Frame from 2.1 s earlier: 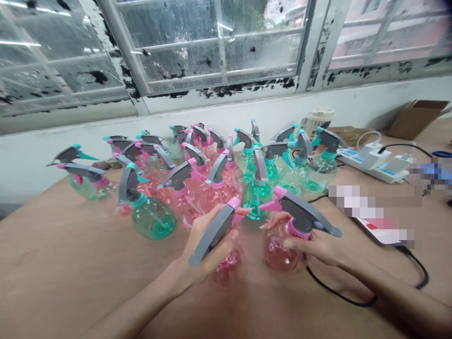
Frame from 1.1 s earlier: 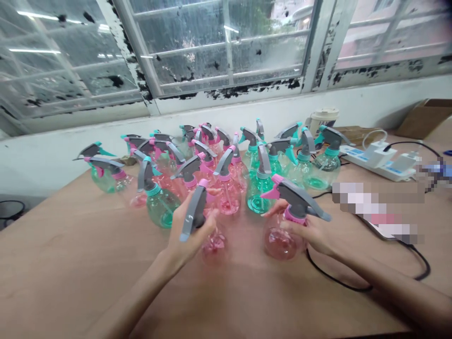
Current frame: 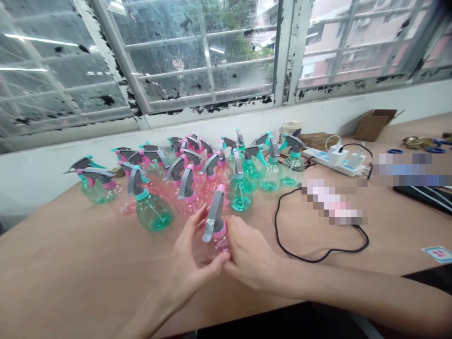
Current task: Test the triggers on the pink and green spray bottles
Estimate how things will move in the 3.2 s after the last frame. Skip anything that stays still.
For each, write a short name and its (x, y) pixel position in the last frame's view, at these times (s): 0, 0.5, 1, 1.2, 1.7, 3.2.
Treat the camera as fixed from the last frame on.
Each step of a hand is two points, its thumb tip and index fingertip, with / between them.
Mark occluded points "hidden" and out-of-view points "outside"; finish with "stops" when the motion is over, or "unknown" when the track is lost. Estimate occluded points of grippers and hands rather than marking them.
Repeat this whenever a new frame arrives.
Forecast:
pink spray bottle: (219, 234) (215, 238) (212, 244) (210, 246) (189, 238) hidden
green spray bottle: (240, 186) (240, 186) (240, 186) (240, 185) (250, 184) (247, 182)
pink spray bottle: (211, 181) (211, 181) (211, 181) (211, 181) (211, 181) (224, 185)
left hand: (220, 244)/(208, 208) (219, 225)/(231, 208) unknown
right hand: (211, 256)/(215, 231) (238, 237)/(239, 225) (233, 198)/(245, 179) (236, 198)/(246, 181) (246, 199)/(256, 181) (220, 173)/(217, 174)

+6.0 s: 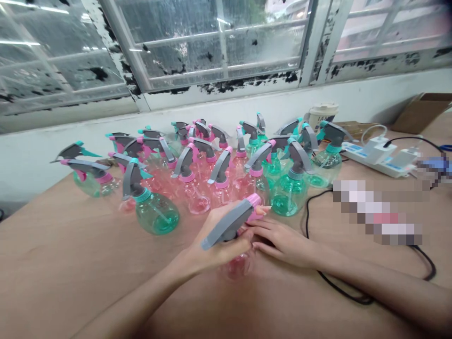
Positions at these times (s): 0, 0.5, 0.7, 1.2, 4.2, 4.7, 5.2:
pink spray bottle: (235, 245) (234, 244) (234, 246) (236, 242) (58, 275) (94, 224) (94, 223)
left hand: (247, 235)/(264, 221) (249, 232)/(257, 226) (242, 236)/(253, 234) (243, 231)/(238, 230) (81, 224)/(75, 212) (111, 192)/(86, 180) (9, 169)/outside

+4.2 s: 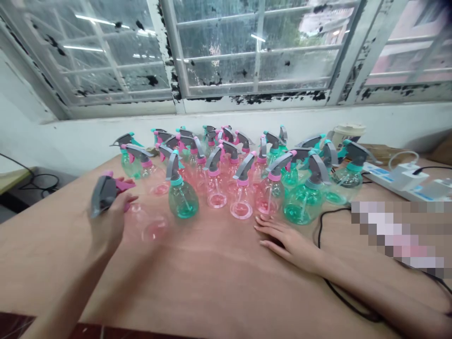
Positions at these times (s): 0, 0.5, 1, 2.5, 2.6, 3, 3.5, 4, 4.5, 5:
pink spray bottle: (134, 217) (152, 194) stops
pink spray bottle: (172, 149) (172, 149) (172, 149) (160, 64) (183, 77) (302, 235) (288, 269) (291, 269) (274, 268) (247, 249)
pink spray bottle: (189, 151) (189, 151) (189, 151) (207, 67) (241, 76) (359, 253) (331, 265) (314, 267) (320, 292) (306, 264)
left hand: (137, 192)/(134, 182) (155, 173)/(138, 162) (103, 144)/(91, 131) outside outside (355, 185)/(341, 194) (305, 220)/(315, 204) (316, 219)/(304, 204) (261, 281)/(257, 237) (250, 245)/(241, 235)
right hand: (262, 246)/(253, 230) (260, 245)/(252, 231) (260, 244)/(250, 230) (292, 226)/(279, 220) (331, 197)/(320, 184) (372, 236)/(346, 194) (326, 251)/(320, 243) (311, 254)/(315, 231) (298, 251)/(304, 213) (307, 253)/(312, 217)

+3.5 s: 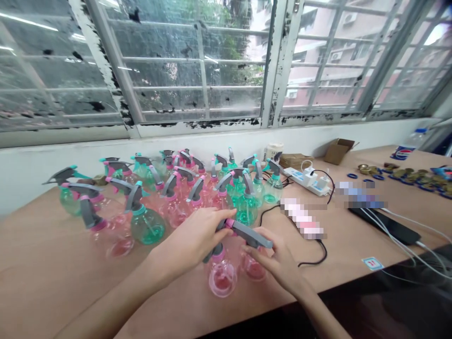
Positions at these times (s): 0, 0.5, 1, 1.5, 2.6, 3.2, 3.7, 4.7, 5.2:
pink spray bottle: (221, 267) (219, 268) (214, 272) (200, 263) (202, 244) (204, 241) (202, 243) (203, 247) (202, 249)
pink spray bottle: (254, 256) (248, 260) (249, 275) (242, 259) (245, 233) (243, 230) (241, 231) (233, 226) (235, 228)
left hand: (229, 231)/(237, 218) (228, 231)/(229, 220) (196, 281)/(201, 251) (199, 258)/(192, 253) (205, 233)/(202, 232) (208, 233)/(207, 234) (206, 236)/(207, 234) (206, 243)/(207, 236) (204, 245)/(207, 236)
right hand: (243, 248)/(243, 243) (238, 252)/(243, 235) (230, 253)/(235, 225) (238, 253)/(239, 226) (238, 221)/(233, 209) (233, 220)/(231, 214) (225, 221)/(231, 220) (218, 220)/(222, 217) (218, 225)/(223, 220)

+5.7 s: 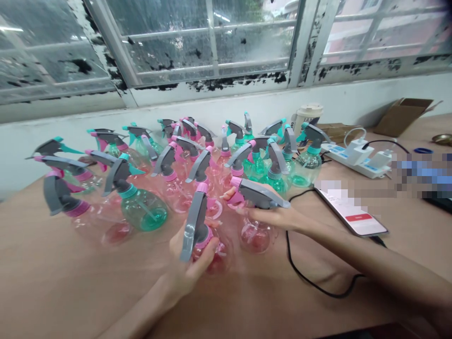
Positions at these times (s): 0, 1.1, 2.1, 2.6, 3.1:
pink spray bottle: (210, 241) (213, 247) outside outside outside
pink spray bottle: (257, 221) (258, 223) (106, 261) (92, 230) (87, 218)
green spray bottle: (140, 202) (140, 202) (140, 202) (140, 202) (141, 215)
left hand: (210, 239)/(214, 227) (217, 239)/(204, 207) outside outside (59, 310)/(86, 267)
right hand: (236, 209)/(230, 202) (235, 212)/(233, 188) (65, 295)/(90, 260) (60, 240)/(76, 207) (111, 220)/(104, 200)

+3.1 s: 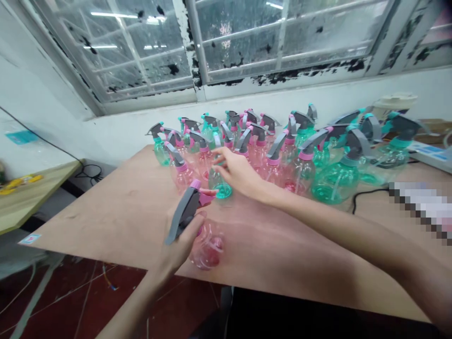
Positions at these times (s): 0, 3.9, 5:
pink spray bottle: (201, 235) (322, 205) (202, 195)
left hand: (206, 208)/(212, 192) (341, 198)/(350, 189) (201, 170)/(197, 168)
right hand: (214, 171)/(209, 157) (297, 208)/(291, 210) (297, 214)/(287, 210)

